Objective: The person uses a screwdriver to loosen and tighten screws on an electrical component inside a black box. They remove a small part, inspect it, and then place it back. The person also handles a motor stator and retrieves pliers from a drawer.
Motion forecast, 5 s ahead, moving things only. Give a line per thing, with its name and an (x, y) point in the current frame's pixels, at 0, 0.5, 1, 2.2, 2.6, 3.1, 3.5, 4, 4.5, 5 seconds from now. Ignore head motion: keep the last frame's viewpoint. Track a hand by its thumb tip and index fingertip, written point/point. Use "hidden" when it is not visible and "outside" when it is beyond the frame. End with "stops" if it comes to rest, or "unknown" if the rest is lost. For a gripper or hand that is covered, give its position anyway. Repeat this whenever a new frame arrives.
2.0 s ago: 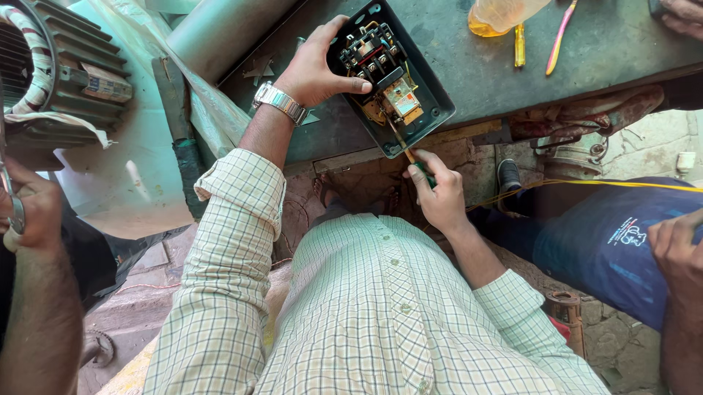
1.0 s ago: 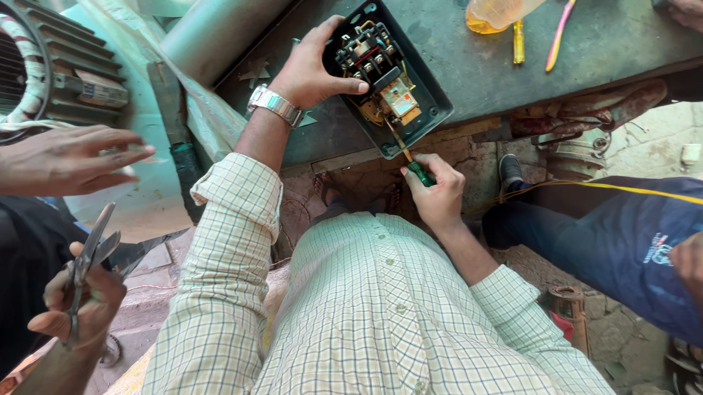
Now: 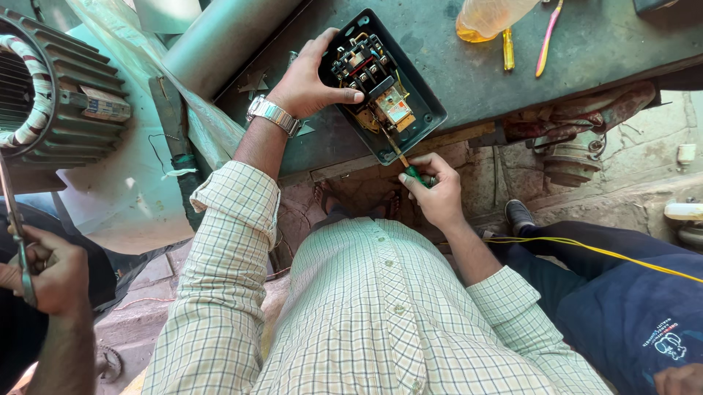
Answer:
black electrical starter box: (380, 87) (377, 90) (380, 92) (366, 95) (370, 102) stops
green-handled screwdriver: (405, 163) (406, 163) (406, 166) (513, 145) (504, 112) (490, 66) (476, 47) (446, 44) (397, 29) (383, 27)
left hand: (359, 103)/(335, 30) (357, 103)/(334, 29) (362, 105)/(338, 25) (336, 124)/(311, 83) (342, 97)/(327, 66) (373, 109)/(372, 78) (362, 101)/(365, 87) (353, 95)/(349, 78) (352, 107)/(359, 71) (354, 107)/(361, 72)
right hand: (401, 174)/(408, 163) (402, 172)/(408, 158) (415, 169)/(411, 169) (527, 164)/(550, 153) (522, 113)/(585, 87) (510, 69)/(572, 35) (496, 54)/(559, 9) (468, 56)/outside (422, 50)/outside (410, 58)/outside

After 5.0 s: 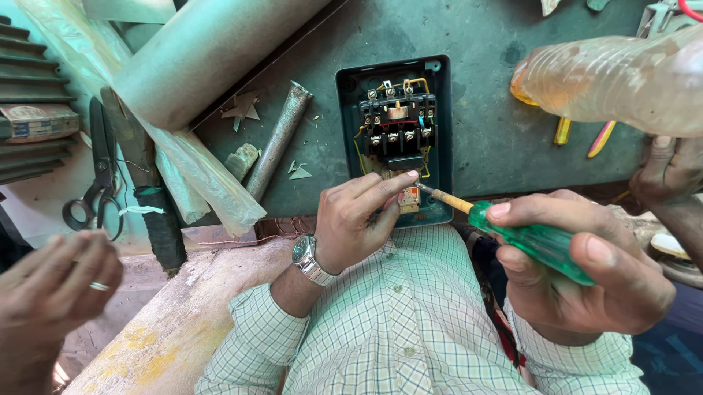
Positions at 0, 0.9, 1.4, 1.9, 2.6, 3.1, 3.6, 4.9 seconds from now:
black electrical starter box: (394, 140) (394, 140) (394, 140) (398, 131) (404, 134) (406, 126) (405, 129) (429, 165)
green-handled screwdriver: (484, 215) (451, 208) (459, 197) (465, 203) (522, 287) hidden hidden (531, 277)
left hand: (396, 197)/(414, 168) (404, 185)/(411, 170) (407, 189)/(414, 173) (425, 216)/(422, 145) (422, 221)/(425, 165) (424, 225)/(431, 165) (419, 217)/(433, 162) (437, 218)/(423, 149)
right hand: (506, 247)/(587, 229) (479, 275)/(484, 252) (535, 306)/(501, 242) (570, 258)/(541, 278) (531, 354)/(478, 282) (506, 316)/(522, 296) (487, 314)/(497, 292) (510, 311)/(539, 287)

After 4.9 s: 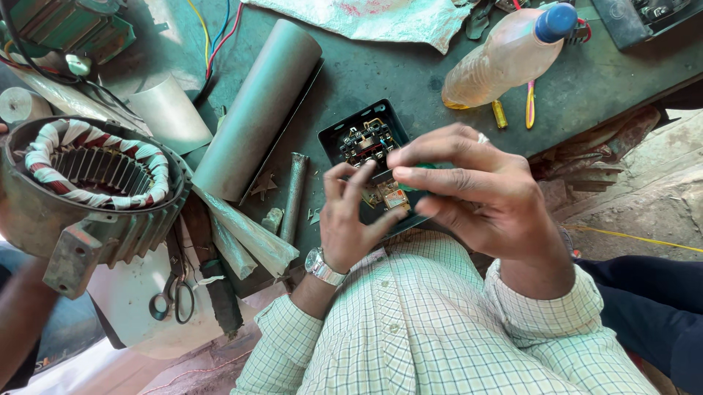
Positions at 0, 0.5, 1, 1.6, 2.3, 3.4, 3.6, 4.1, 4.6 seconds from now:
green-handled screwdriver: (412, 178) (395, 184) (382, 183) (404, 195) (399, 199) (434, 169) (448, 117) (430, 119) (423, 119)
dark grey and maroon rag: hidden hidden hidden hidden hidden (322, 154) (317, 150) (166, 144) (232, 21)
left hand: (404, 211)/(370, 159) (355, 184)/(321, 155) (358, 191)/(327, 160) (356, 194)/(327, 156) (356, 191)/(327, 158) (351, 193)/(347, 179) (341, 185)/(310, 166) (245, 131)/(234, 128) (281, 79)/(250, 70)
right hand: (419, 214)/(411, 177) (407, 221)/(402, 174) (407, 211)/(402, 173) (427, 207)/(419, 172) (425, 216)/(412, 195) (497, 189)/(518, 161) (483, 160)/(515, 152) (445, 151)/(464, 151) (439, 156)/(454, 150)

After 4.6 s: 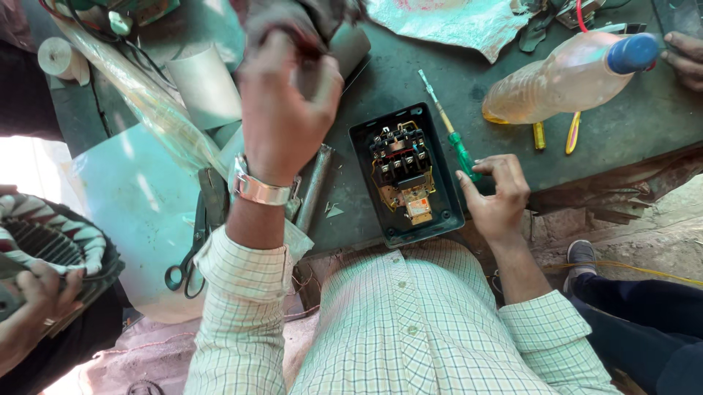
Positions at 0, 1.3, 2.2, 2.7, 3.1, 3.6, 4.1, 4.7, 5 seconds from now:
green-handled screwdriver: (453, 135) (415, 146) stops
dark grey and maroon rag: (299, 22) hidden (257, 28) stops
left hand: (327, 80)/(299, 68) (292, 331)/(271, 335) (315, 367)/outside (305, 350)/(263, 390) (320, 361)/(285, 381) (348, 389)/outside (350, 389)/outside (344, 389)/outside (352, 320)/(321, 332)
right hand: (462, 174)/(479, 170) (446, 172)/(461, 170) (452, 173)/(465, 172) (452, 171)/(465, 169) (449, 174)/(463, 173) stops

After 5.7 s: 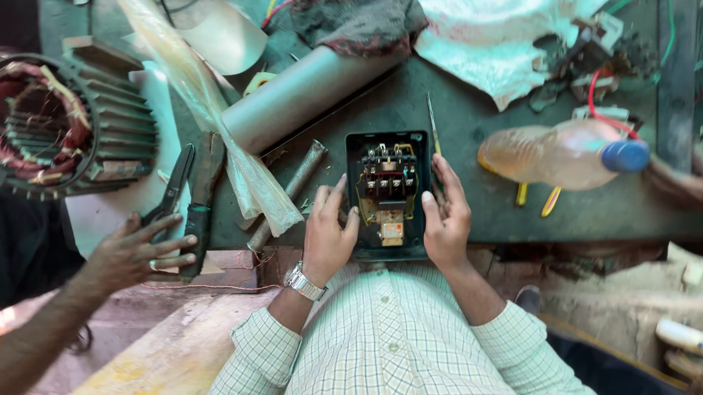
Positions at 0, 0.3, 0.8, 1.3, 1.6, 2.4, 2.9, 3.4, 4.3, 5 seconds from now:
black electrical starter box: (389, 195) (394, 184) (391, 178) (389, 177) (390, 177) (391, 179) (391, 178) (389, 176) stops
left hand: (353, 205)/(342, 168) (356, 208)/(350, 173) (388, 199)/(340, 149) (388, 195)/(343, 151) (387, 196)/(341, 151) (384, 243)/(387, 224) (390, 242)/(384, 225) (385, 198)/(341, 152) stops
right hand: (428, 194)/(440, 158) (436, 192)/(447, 158) (412, 199)/(439, 159) (407, 194)/(437, 159) (408, 196)/(435, 166) (400, 204)/(404, 189) (401, 205)/(404, 188) (411, 196)/(430, 182) (403, 199)/(434, 164) (405, 195)/(432, 163)

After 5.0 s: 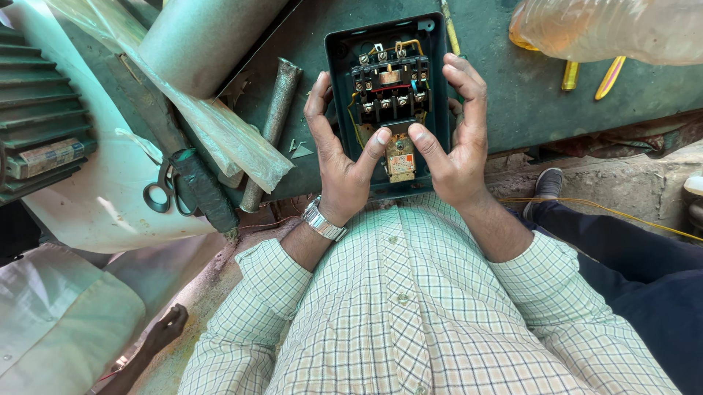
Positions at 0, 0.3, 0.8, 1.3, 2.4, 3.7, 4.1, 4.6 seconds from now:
right hand: (415, 127)/(450, 75) (410, 127)/(446, 72) (410, 126)/(446, 74) (409, 126)/(444, 73) (409, 124)/(444, 71) (410, 137)/(449, 73) (407, 132)/(445, 72) (405, 130)/(436, 80)

